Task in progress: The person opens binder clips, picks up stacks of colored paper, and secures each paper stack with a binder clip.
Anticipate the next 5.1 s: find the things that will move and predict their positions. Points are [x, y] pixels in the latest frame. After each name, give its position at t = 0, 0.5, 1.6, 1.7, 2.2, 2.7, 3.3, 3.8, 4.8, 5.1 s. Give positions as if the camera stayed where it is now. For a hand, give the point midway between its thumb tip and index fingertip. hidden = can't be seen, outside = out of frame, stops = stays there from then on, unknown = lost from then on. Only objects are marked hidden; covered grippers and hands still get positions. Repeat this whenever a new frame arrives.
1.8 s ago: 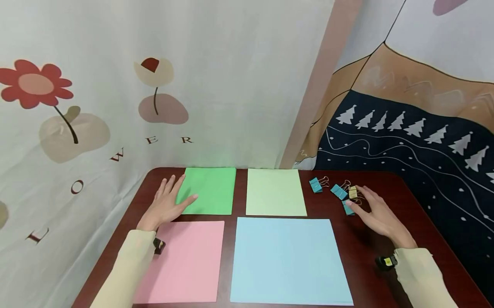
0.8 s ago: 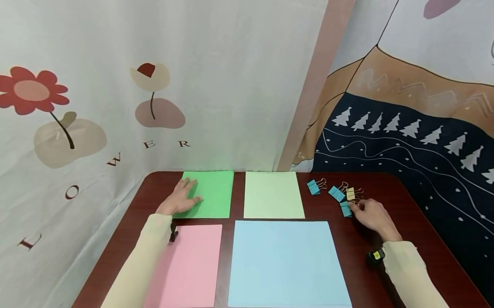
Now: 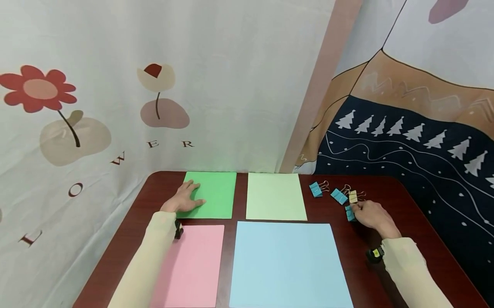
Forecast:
teal binder clip: [350, 214] [351, 213] [350, 214] [349, 214] [347, 210] [346, 205] [339, 204] [333, 204] [329, 200] [326, 199]
right hand: [347, 212] [352, 210] [350, 210] [351, 211] [352, 208] [352, 203] [343, 196] [338, 194] [334, 190] [330, 197]

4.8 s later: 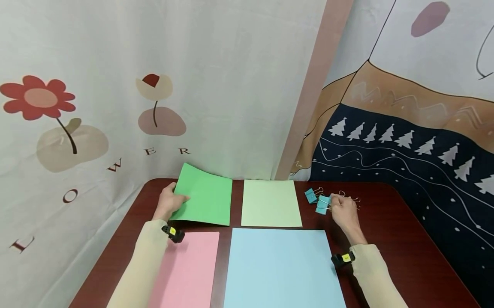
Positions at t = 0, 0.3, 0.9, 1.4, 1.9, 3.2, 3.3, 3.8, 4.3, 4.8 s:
bright green paper stack: [202, 197] [203, 195] [218, 198] [231, 203] [242, 206] [251, 211] [251, 211] [254, 211] [254, 211] [241, 209]
teal binder clip: [323, 205] [319, 204] [309, 204] [300, 205] [296, 208] [289, 212] [289, 211] [289, 211] [285, 212] [272, 208]
left hand: [177, 191] [177, 190] [191, 195] [203, 200] [215, 203] [224, 206] [224, 206] [226, 207] [226, 207] [211, 205]
right hand: [327, 195] [323, 202] [315, 201] [307, 202] [302, 204] [293, 206] [293, 207] [293, 207] [285, 208] [271, 211]

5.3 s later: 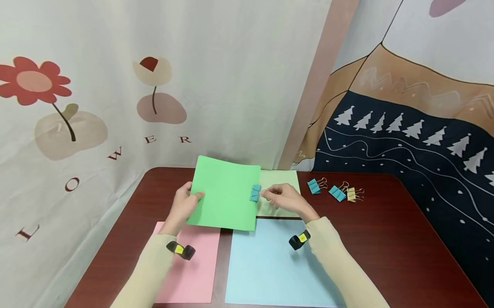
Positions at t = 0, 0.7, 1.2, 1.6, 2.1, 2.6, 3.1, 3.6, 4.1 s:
bright green paper stack: [225, 194] [206, 191] [199, 191] stops
teal binder clip: [255, 193] [236, 187] [226, 187] stops
left hand: [195, 189] [177, 184] [168, 185] [168, 187] [167, 193] [167, 188] [169, 185] [167, 199] [168, 224]
right hand: [255, 195] [235, 187] [225, 186] [223, 189] [222, 189] [224, 181] [234, 179] [255, 179] [278, 179]

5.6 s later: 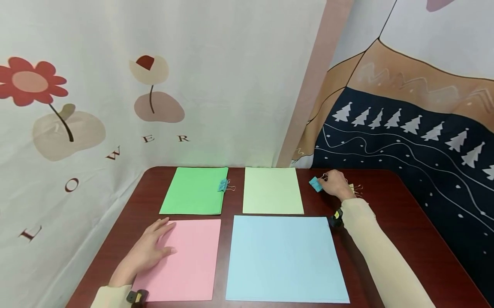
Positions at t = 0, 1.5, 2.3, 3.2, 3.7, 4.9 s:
pink paper stack: [179, 258] [178, 259] [178, 258] [178, 257] [178, 253] [193, 225]
left hand: [168, 238] [155, 246] [154, 246] [155, 245] [157, 233] [170, 207]

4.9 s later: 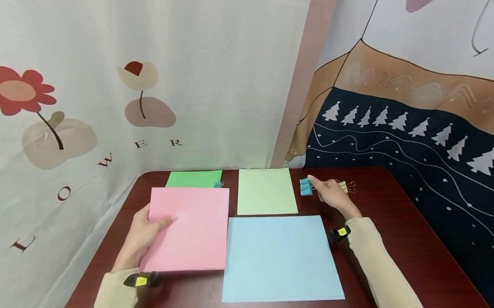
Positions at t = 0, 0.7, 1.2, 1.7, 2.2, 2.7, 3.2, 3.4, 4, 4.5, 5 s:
pink paper stack: [187, 228] [210, 210] [222, 210] [225, 212] [230, 212] [232, 213] [235, 214] [234, 214] [219, 217] [196, 225] [177, 238]
teal binder clip: [306, 187] [300, 193] [292, 197] [284, 199] [277, 202] [272, 205] [269, 207] [268, 208] [253, 211] [231, 217] [214, 230]
left hand: [164, 211] [186, 196] [199, 197] [202, 198] [206, 198] [209, 199] [211, 200] [211, 201] [193, 201] [169, 206] [151, 220]
right hand: [310, 189] [307, 196] [299, 201] [292, 204] [286, 208] [281, 210] [278, 211] [275, 214] [254, 214] [233, 220] [216, 232]

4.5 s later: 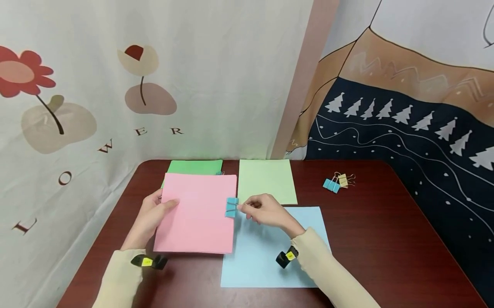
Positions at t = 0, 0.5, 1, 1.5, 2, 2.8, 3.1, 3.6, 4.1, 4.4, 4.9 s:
pink paper stack: [197, 213] [178, 226] [170, 238] [168, 244] stops
teal binder clip: [232, 207] [215, 219] [207, 231] stops
left hand: [169, 195] [151, 209] [142, 221] [139, 233] [138, 231] [177, 203] [200, 203] [228, 216] [240, 228] stops
right hand: [233, 210] [216, 222] [209, 234] [206, 239] [207, 231] [242, 206] [259, 198] [288, 190] [313, 177] [325, 172] [329, 174]

